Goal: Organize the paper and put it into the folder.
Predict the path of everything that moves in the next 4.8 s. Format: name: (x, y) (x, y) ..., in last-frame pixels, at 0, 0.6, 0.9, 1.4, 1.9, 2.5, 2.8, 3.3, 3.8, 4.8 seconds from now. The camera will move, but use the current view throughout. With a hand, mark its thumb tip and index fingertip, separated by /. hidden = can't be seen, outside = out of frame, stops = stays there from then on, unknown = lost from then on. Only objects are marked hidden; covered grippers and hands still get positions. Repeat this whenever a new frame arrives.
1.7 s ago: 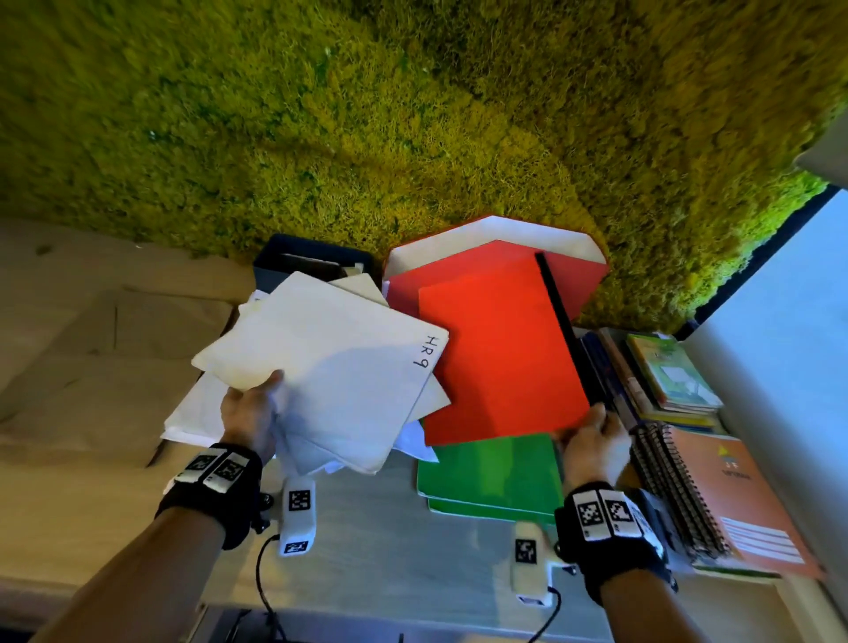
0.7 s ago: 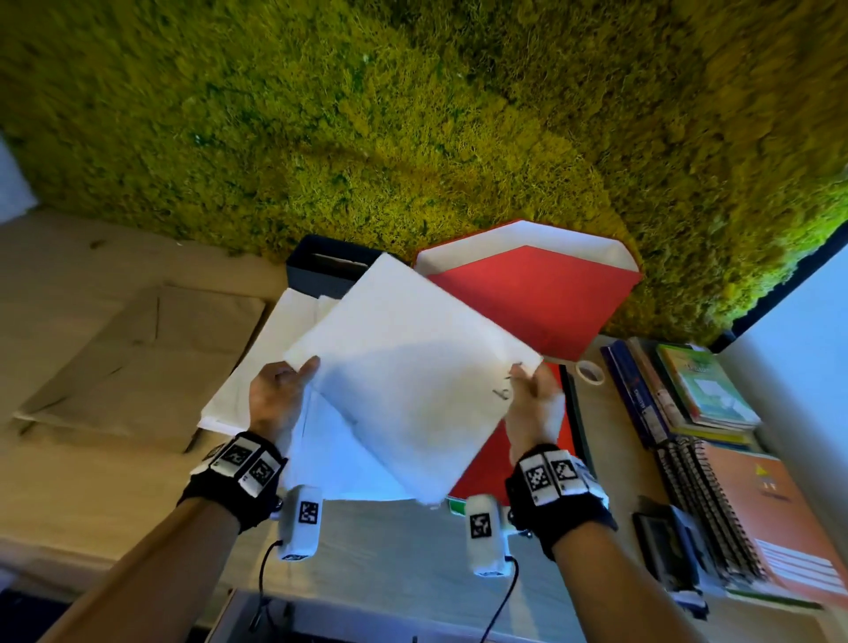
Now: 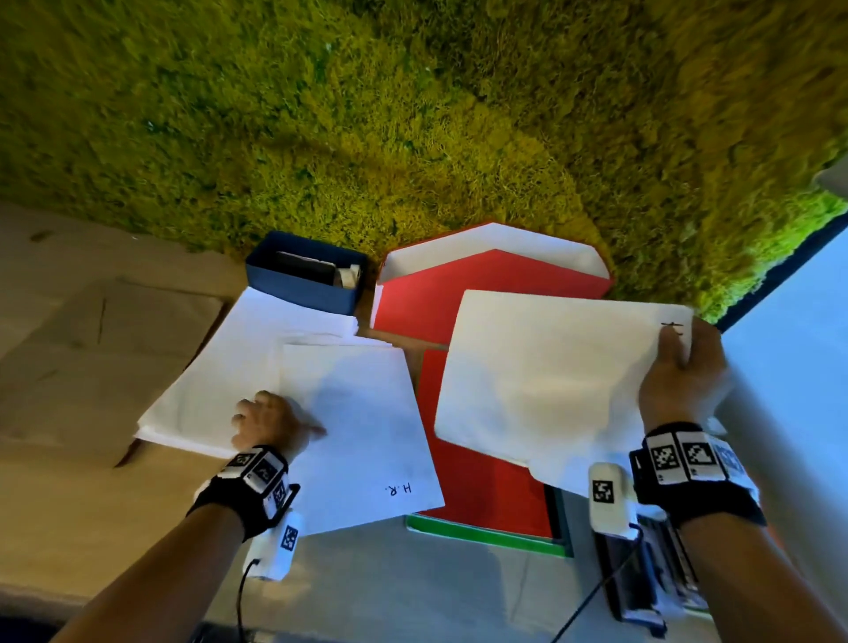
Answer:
white folder labelled HR 9: (556, 384) (529, 337) (464, 295) (593, 327) (660, 359) (684, 320) (620, 388) (624, 410) (574, 411) (663, 345)
white folder labelled H.R.: (360, 431) (361, 299) (356, 256) (618, 229) (698, 269) (698, 204) (573, 321) (568, 381) (538, 348) (686, 247)
red folder with black spine: (484, 477) (484, 477) (484, 477) (484, 477) (518, 462) (508, 354) (507, 317) (527, 300) (538, 291) (624, 422)
green folders: (484, 536) (484, 536) (484, 536) (484, 536) (512, 552) (493, 264) (486, 245) (450, 238) (488, 243) (529, 291)
left hand: (327, 431)/(263, 410) (325, 300)/(314, 320) (396, 319)/(398, 297) (443, 401)/(421, 406) (478, 406)/(457, 402) (467, 313)/(458, 302) (447, 294)/(443, 292) (435, 279)/(432, 290) (483, 302)/(472, 282) (432, 242)/(435, 236)
right hand: (673, 328)/(688, 314) (637, 293)/(632, 297) (547, 339)/(547, 337) (687, 299)/(691, 292) (768, 343)/(775, 333) (826, 269)/(810, 265) (693, 299)/(694, 296) (686, 316)/(670, 312) (640, 318)/(635, 324) (709, 285)/(712, 287)

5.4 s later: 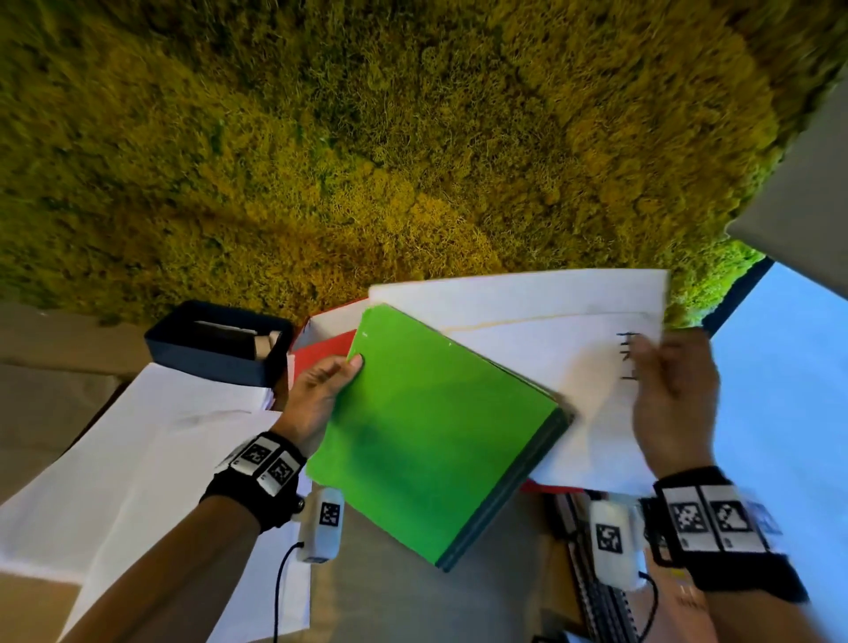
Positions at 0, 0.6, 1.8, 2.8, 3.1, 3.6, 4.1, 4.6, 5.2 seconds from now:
white folder labelled HR 9: (583, 384) (683, 360) (447, 484) (377, 395) (409, 418) (464, 443) (469, 448) (457, 541) (452, 523)
white folder labelled H.R.: (530, 296) (692, 226) hidden hidden (523, 350) hidden hidden hidden hidden
red folder with black spine: (546, 488) hidden hidden (321, 350) (525, 322) (528, 386) (500, 357) (470, 445) (461, 435)
green folders: (431, 431) (416, 336) (443, 479) (374, 305) (461, 296) (500, 369) (501, 346) (541, 495) (546, 559)
left hand: (362, 359)/(360, 374) (319, 281)/(321, 303) (479, 374)/(468, 356) (360, 378)/(347, 364) (377, 369)/(375, 333) (424, 413)/(421, 408) (426, 444)/(411, 455) (422, 501)/(362, 484) (388, 477)/(371, 486)
right hand: (643, 334)/(659, 344) outside (501, 401)/(498, 397) (417, 329)/(430, 299) (475, 410)/(509, 376) (494, 477)/(529, 458) (518, 510)/(532, 491) (525, 560)/(544, 553) (446, 518)/(465, 496)

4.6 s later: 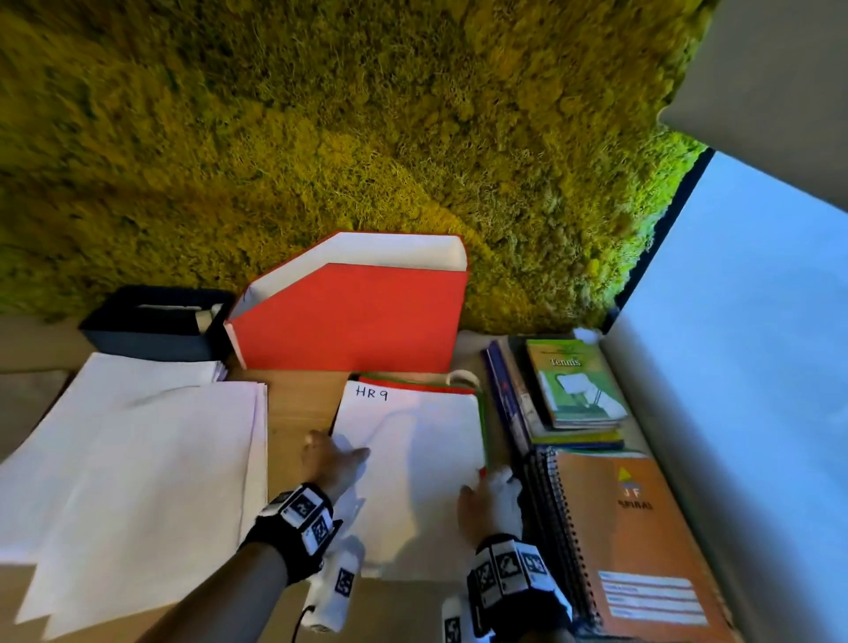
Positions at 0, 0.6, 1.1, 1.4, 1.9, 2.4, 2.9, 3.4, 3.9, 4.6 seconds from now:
green folders: (482, 424) (485, 482) hidden hidden hidden hidden hidden hidden hidden hidden
loose white sheets: (159, 491) (159, 491) (161, 498) (152, 498) (210, 352) (179, 377) (110, 450) (161, 460) (183, 474) (181, 439)
stack of white paper: (73, 424) (73, 424) (73, 424) (73, 424) (73, 424) (73, 424) (73, 424) (141, 467) (172, 481) (180, 443)
left hand: (373, 446)/(317, 438) (332, 428)/(316, 438) (97, 465)/(41, 478) (119, 477)/(102, 486) (110, 393)/(116, 363) (102, 378)/(118, 390) (63, 444)/(32, 438) (106, 458)/(94, 441) (196, 415)/(158, 403) (361, 439)/(338, 438)
right hand: (472, 486)/(494, 477) (383, 458)/(406, 435) (230, 473)/(268, 470) (201, 479)/(237, 486) (266, 408)/(265, 416) (252, 386)/(256, 400) (140, 456)/(177, 464) (196, 457)/(258, 448) (274, 432)/(314, 430) (450, 457)/(479, 462)

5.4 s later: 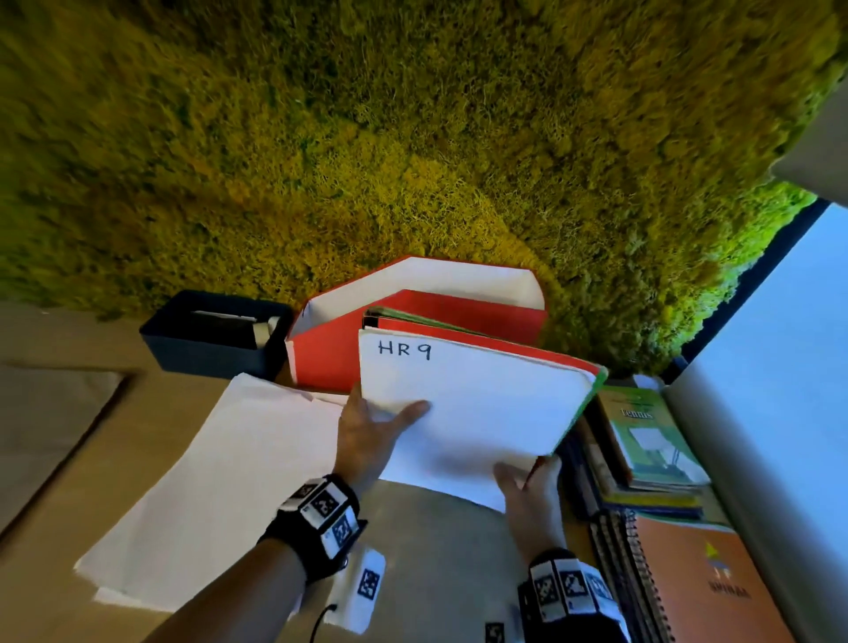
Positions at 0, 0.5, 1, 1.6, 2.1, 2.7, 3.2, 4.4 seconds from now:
white folder labelled HR 9: (466, 411) (462, 329) (487, 88) (424, 283) (422, 289) (418, 278) stops
red folder with black spine: (490, 343) (457, 202) outside (360, 280) (467, 278) (484, 273) stops
green folders: (431, 322) (574, 205) outside (389, 246) (428, 267) (447, 261) stops
brown paper envelopes: (42, 424) (42, 424) (42, 424) (42, 424) (42, 424) (42, 424) (42, 424) outside
left hand: (426, 406)/(398, 371) (409, 322)/(395, 303) (400, 299)/(389, 287) (402, 298)/(395, 310) (395, 294)/(390, 309) (311, 325)/(304, 336) (141, 417)/(130, 428) outside
right hand: (499, 465)/(521, 455) (523, 370)/(542, 377) (558, 148)/(578, 126) (472, 266)/(464, 251) (478, 263)/(470, 252) (492, 299)/(495, 300) (248, 411)/(245, 411) (34, 448)/(92, 406)

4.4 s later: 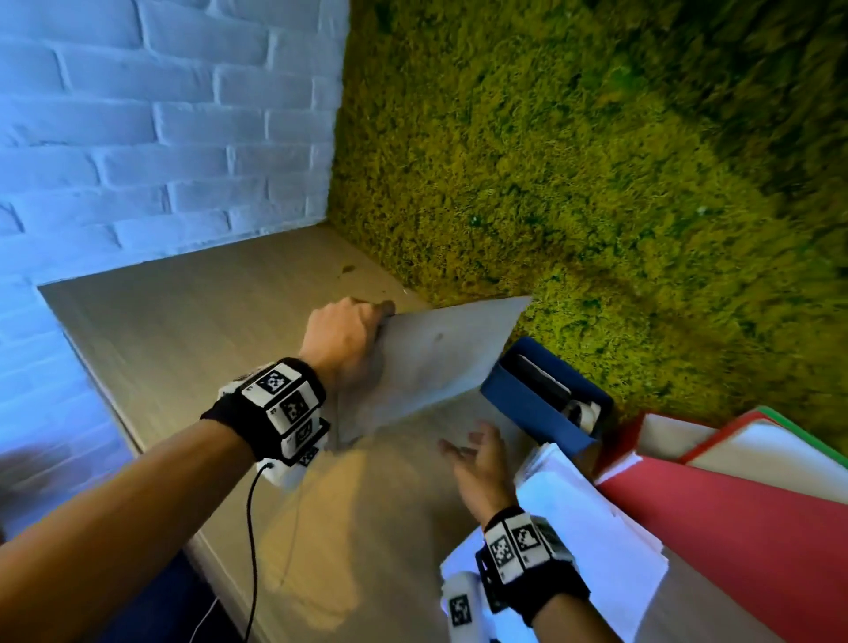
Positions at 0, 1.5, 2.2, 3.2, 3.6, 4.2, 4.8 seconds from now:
brown paper envelopes: (424, 365) outside outside outside (799, 478) (826, 490) (838, 497)
left hand: (385, 320)/(390, 321) (836, 639)/(815, 553) outside (813, 513)/(797, 488) (831, 506)/(794, 512) (809, 533)/(711, 431) (809, 520)/(732, 447)
right hand: (446, 443)/(477, 424) outside outside outside outside outside outside

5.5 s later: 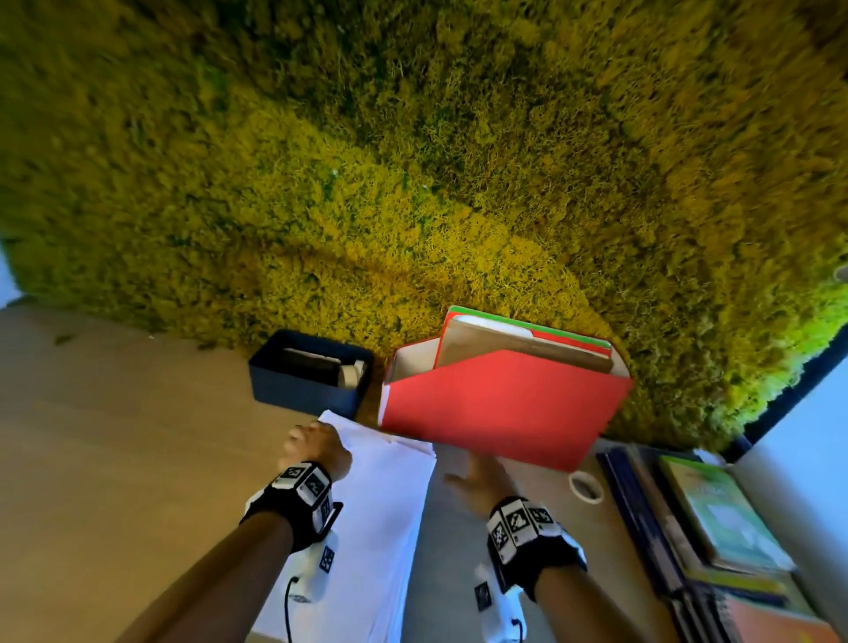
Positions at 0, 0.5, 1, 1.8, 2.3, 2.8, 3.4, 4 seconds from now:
loose white sheets: (360, 524) (356, 537) (343, 535) (474, 406) (579, 449) (592, 469) (592, 441) (590, 235)
stack of white paper: (360, 528) (357, 539) (347, 538) (356, 539) stops
left hand: (334, 447)/(308, 426) (315, 497)/(282, 486) (306, 491)/(274, 483) (424, 395)/(424, 389) (522, 447)/(500, 411) (523, 376)/(516, 368) (536, 417)/(530, 405) (499, 259)/(459, 238)
right hand: (446, 476)/(465, 460) (379, 528)/(401, 541) (374, 514)/(397, 519) (492, 433)/(495, 427) (591, 477)/(632, 454) (611, 461)/(648, 424) (619, 430)/(632, 408) (647, 251)/(654, 234)

